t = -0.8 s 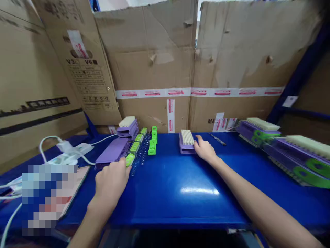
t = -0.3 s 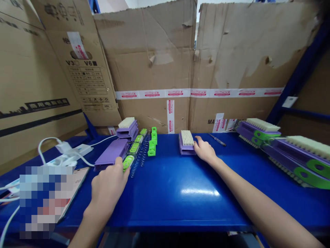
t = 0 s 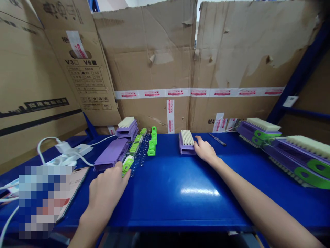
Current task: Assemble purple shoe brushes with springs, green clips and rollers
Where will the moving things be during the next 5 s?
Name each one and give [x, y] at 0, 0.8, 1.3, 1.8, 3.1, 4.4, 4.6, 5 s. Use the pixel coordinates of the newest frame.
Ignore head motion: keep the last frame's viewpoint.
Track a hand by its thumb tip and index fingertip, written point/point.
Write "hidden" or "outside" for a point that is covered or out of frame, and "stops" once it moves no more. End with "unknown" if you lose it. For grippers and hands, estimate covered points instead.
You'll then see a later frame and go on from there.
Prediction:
flat green clip cover: [127, 164] [122, 172] [166, 139] [170, 139] [175, 139] [202, 144] stops
clear plastic roller case: [128, 167] [124, 175] [167, 142] hidden hidden [172, 139] [175, 137] [188, 133]
left hand: [126, 169]/[119, 172] [123, 172]/[116, 172] [166, 144]/[160, 140] [168, 143]/[165, 139] [173, 137]/[174, 139] [167, 145]/[169, 140] [170, 142]/[173, 133] [188, 148]/[195, 143]
right hand: [195, 141]/[195, 137] [195, 141]/[195, 137] [195, 141]/[195, 137] [195, 141]/[195, 137] [195, 141]/[196, 137] [205, 142]/[206, 136] [208, 134]/[209, 132] [192, 133]/[186, 137]

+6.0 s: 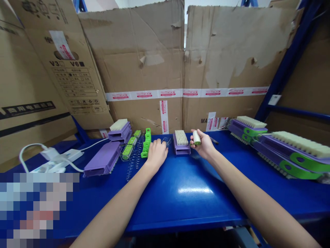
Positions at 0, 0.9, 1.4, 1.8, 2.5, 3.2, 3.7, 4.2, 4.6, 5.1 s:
purple shoe brush body: [181, 143] [183, 141] [182, 141] [183, 142] [183, 145] [188, 145] [187, 146] [187, 140] stops
white roller with green ends: [196, 138] [189, 137] [189, 136] [189, 132] [180, 141] [172, 147] [167, 144] [164, 140] [165, 139] [169, 142]
left hand: [166, 147]/[164, 147] [178, 153]/[178, 153] [176, 154]/[175, 156] [180, 152]/[182, 152] [180, 150]/[174, 137] [176, 152]/[175, 141] [173, 143]/[172, 141] [167, 137]/[163, 135] [169, 136]/[165, 136] [177, 152]/[169, 140]
right hand: [197, 130]/[192, 130] [190, 130]/[191, 133] [190, 129]/[191, 131] [192, 129]/[193, 126] [177, 143]/[176, 134] [196, 131]/[192, 132] [190, 138]/[190, 138] [191, 131]/[192, 133] stops

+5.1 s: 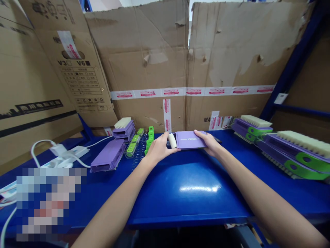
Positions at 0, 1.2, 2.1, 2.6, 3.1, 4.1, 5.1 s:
purple shoe brush body: [190, 140] [190, 137] [189, 139] [191, 135] [197, 130] [190, 139] [185, 140]
white roller with green ends: [172, 141] [172, 137] [171, 141] [174, 134] [180, 126] [172, 138] [171, 140]
left hand: [180, 150]/[172, 138] [174, 143]/[173, 132] [173, 147]/[173, 133] [180, 145]/[176, 128] [176, 141]/[171, 130] [178, 137]/[176, 137] [175, 140]/[174, 138]
right hand: [194, 131]/[193, 134] [197, 127]/[200, 129] [195, 128]/[199, 131] [198, 126]/[203, 129] [205, 123]/[207, 127] [197, 128]/[199, 132] [214, 138]/[216, 133]

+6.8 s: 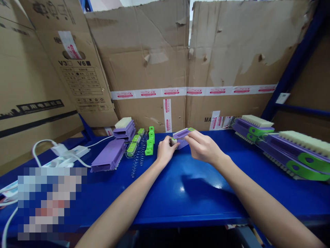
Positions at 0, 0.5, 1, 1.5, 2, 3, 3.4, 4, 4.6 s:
purple shoe brush body: [183, 137] [184, 135] [186, 137] [186, 139] [203, 133] [208, 132] stops
small screwdriver: [183, 138] [179, 142] [178, 143] hidden hidden [190, 140] [191, 141] [196, 145] [196, 145]
left hand: [179, 144]/[175, 142] [178, 144]/[174, 143] [178, 144]/[174, 143] [175, 140]/[172, 137] [179, 148]/[178, 143] [172, 147]/[172, 142] [168, 143]/[166, 143] [137, 163]/[139, 158] [149, 150]/[144, 148]
right hand: [190, 142]/[184, 144] [187, 148]/[184, 147] [187, 149]/[181, 144] [189, 139]/[192, 134] [206, 133]/[212, 128] [194, 142]/[192, 134] [194, 143]/[192, 135] [202, 139]/[204, 136] [202, 138]/[204, 136]

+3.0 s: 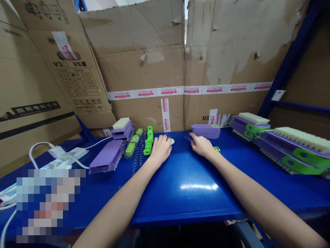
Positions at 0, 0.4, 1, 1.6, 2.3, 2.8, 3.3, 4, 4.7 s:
small screwdriver: [188, 139] [189, 140] [194, 144] stops
left hand: [170, 146]/[170, 142] [166, 143]/[164, 142] [135, 164]/[137, 158] [147, 150]/[142, 149] [144, 159]/[140, 147] [137, 157]/[135, 143] [137, 146]/[138, 139] [151, 146]/[145, 143] [155, 137]/[147, 134]
right hand: [192, 141]/[190, 133] [192, 142]/[190, 134] [200, 137]/[201, 135] stops

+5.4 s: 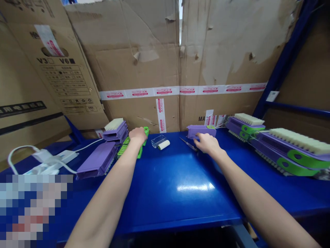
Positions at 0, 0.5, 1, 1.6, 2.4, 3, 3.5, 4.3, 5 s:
flat green clip cover: hidden hidden [205, 151] [201, 146] [180, 149] [174, 155] stops
metal coil spring: hidden [149, 124] [149, 122] [177, 142] [177, 161] [177, 133] [194, 139] [193, 134] [192, 143]
left hand: [145, 137]/[142, 134] [146, 132]/[145, 130] [159, 122]/[152, 127] [177, 147]/[172, 144] [179, 144]/[174, 142] [162, 130]/[168, 137] [177, 140]/[176, 142] [180, 147]/[180, 148] [175, 147]/[175, 150]
right hand: [195, 139]/[196, 137] [194, 140]/[195, 138] [206, 151]/[205, 147] [204, 148]/[203, 147] [180, 145]/[175, 144] [175, 149]/[173, 136] [176, 142]/[174, 137] [176, 143]/[178, 143] [172, 152]/[175, 146]

